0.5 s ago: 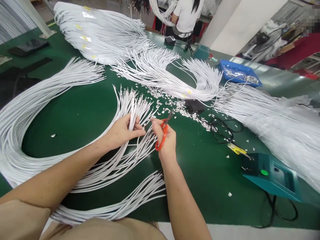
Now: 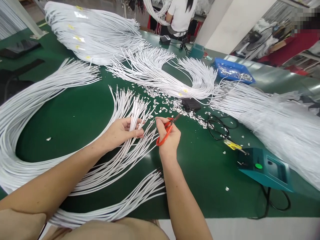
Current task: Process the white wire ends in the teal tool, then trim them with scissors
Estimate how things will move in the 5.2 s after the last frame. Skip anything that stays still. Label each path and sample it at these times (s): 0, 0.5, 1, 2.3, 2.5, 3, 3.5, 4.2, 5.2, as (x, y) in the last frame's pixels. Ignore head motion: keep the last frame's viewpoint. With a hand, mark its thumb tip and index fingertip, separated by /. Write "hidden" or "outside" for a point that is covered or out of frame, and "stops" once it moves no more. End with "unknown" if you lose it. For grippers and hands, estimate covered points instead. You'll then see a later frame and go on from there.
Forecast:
red-handled scissors: (167, 127) (168, 130) (160, 148) (156, 130) (157, 131) (172, 127) (168, 127) (165, 127) (169, 128)
bunch of white wires: (133, 124) (135, 131) (122, 135) (138, 117) (138, 118) (141, 119) (141, 119) (140, 120) (140, 122)
left hand: (145, 131)/(144, 123) (146, 138)/(145, 137) (140, 152)/(135, 142) (150, 123)/(144, 120) (151, 123)/(144, 122) (152, 125)/(144, 123) (152, 125)/(144, 124) (151, 127)/(144, 124) (147, 130)/(150, 123)
right hand: (159, 119)/(157, 120) (152, 126)/(153, 133) (140, 142)/(143, 141) (152, 128)/(156, 135) (153, 129)/(156, 135) (160, 122)/(158, 120) (155, 123)/(154, 122) (153, 123)/(153, 125) (160, 120)/(160, 120)

